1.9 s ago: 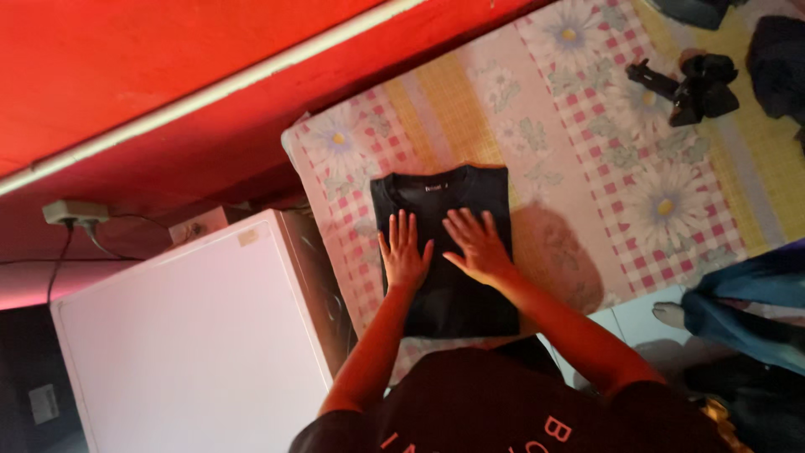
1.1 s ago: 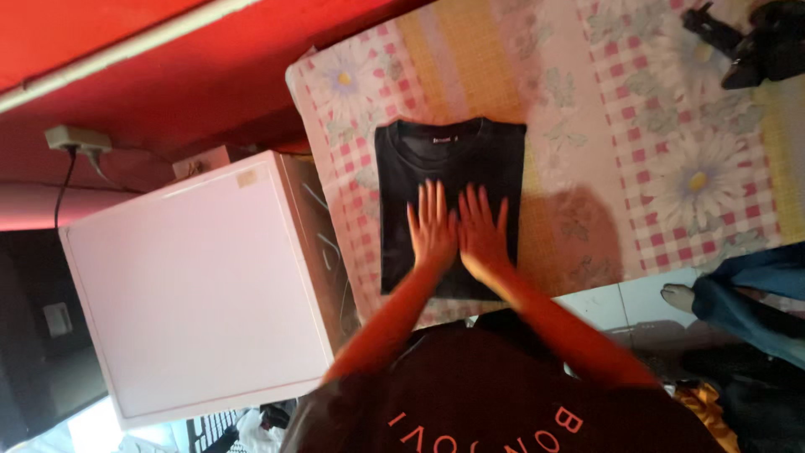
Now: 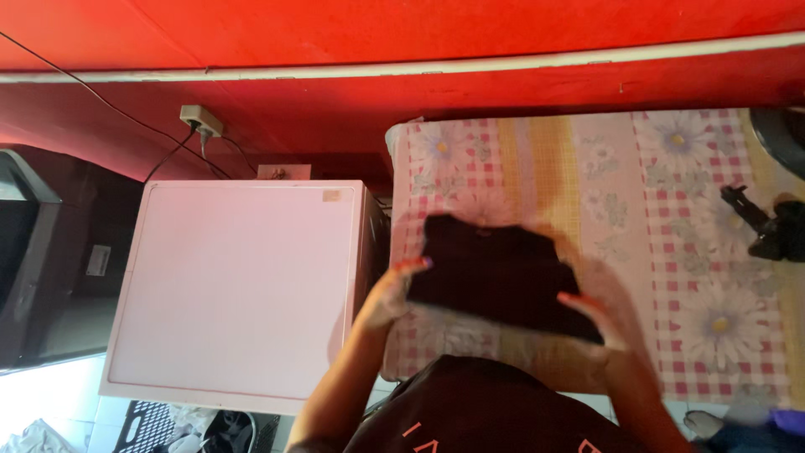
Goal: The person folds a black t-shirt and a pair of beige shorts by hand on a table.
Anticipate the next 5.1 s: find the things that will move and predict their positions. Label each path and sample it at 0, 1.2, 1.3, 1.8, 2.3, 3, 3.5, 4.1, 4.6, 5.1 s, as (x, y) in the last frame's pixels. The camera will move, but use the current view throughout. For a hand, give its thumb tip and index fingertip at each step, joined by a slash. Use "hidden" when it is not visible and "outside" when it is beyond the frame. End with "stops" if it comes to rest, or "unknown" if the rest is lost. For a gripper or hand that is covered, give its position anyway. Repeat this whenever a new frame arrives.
black folded t-shirt: (496, 278) (456, 181) stops
left hand: (428, 271)/(435, 264) (403, 225)/(391, 221) (407, 223)/(391, 212) (438, 222)/(422, 198) (427, 268)/(410, 244) (518, 325)/(510, 293) (583, 329)/(574, 301) (553, 416)/(527, 395) outside outside
right hand: (567, 340)/(567, 301) (504, 236)/(519, 223) (505, 232)/(521, 213) (493, 225)/(507, 198) (521, 280)/(537, 257) (550, 338)/(556, 308) (600, 339)/(595, 312) (567, 409)/(540, 397) outside outside

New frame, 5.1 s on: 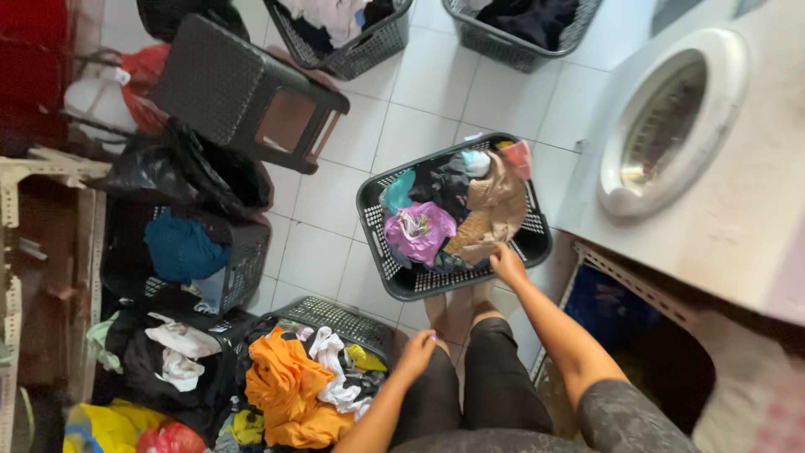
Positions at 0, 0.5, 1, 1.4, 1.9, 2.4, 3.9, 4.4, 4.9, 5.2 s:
beige shorts: (498, 199) (498, 197) (498, 223) (459, 324) (567, 401) outside outside outside outside outside
left hand: (437, 334)/(436, 327) (444, 320)/(445, 315) (457, 316)/(455, 306) (422, 304)/(396, 283) (507, 377)/(516, 364) outside outside outside outside outside
right hand: (487, 252)/(491, 238) (470, 190)/(469, 189) (496, 262)/(493, 253) (534, 419)/(508, 380) outside outside outside outside outside outside

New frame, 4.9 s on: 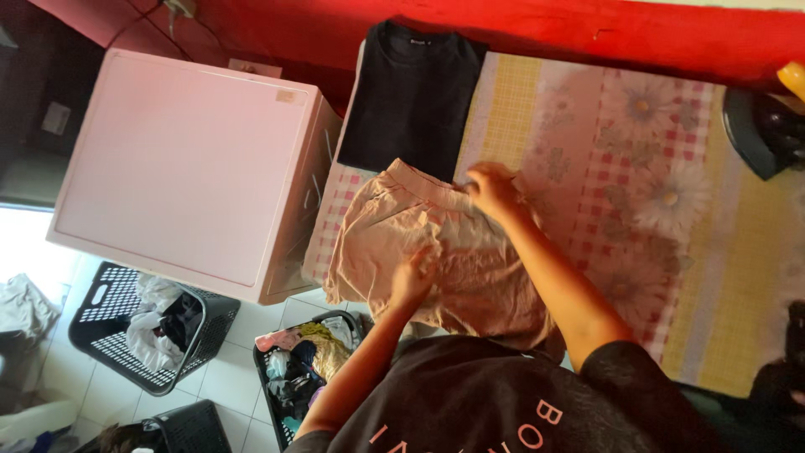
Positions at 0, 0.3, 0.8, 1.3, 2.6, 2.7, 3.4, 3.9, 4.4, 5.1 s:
beige shorts: (440, 258) (422, 269) (649, 136) (505, 170) (481, 217) (478, 219) (491, 219) (492, 217) (482, 216) (482, 216)
left hand: (430, 265)/(425, 243) (451, 254)/(446, 242) (442, 47)/outside (364, 154)/(362, 127) (366, 286)/(369, 286) (378, 286)/(381, 290) (428, 198)/(422, 177) (398, 175)/(394, 172) (463, 195)/(449, 166) (434, 208)/(408, 189)
right hand: (476, 183)/(471, 173) (463, 244)/(465, 236) outside (481, 332)/(496, 311) (610, 208)/(607, 204) (602, 222)/(601, 218) (560, 144)/(557, 129) (571, 130)/(575, 131) (484, 182)/(483, 170) (526, 195)/(527, 170)

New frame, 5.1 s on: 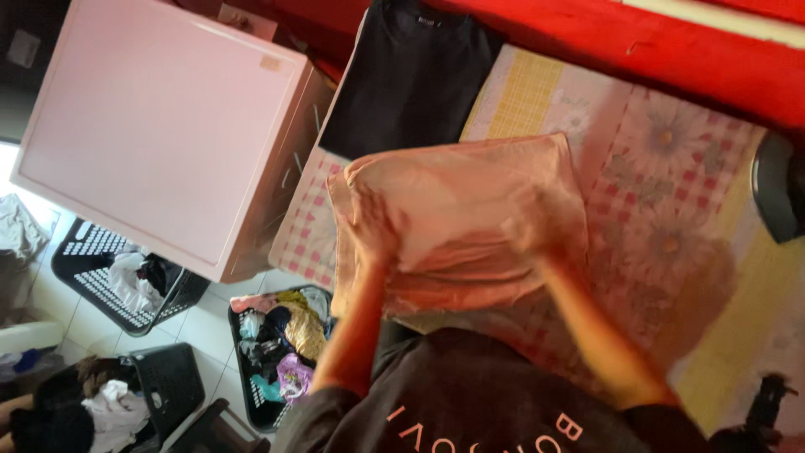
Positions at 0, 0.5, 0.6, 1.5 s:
left hand: (408, 212)/(384, 186) (411, 281)/(398, 253) (381, 278)/(364, 253) (394, 179)/(381, 164)
right hand: (510, 214)/(515, 187) (475, 268)/(479, 243) (519, 248)/(529, 222) (561, 175)/(563, 161)

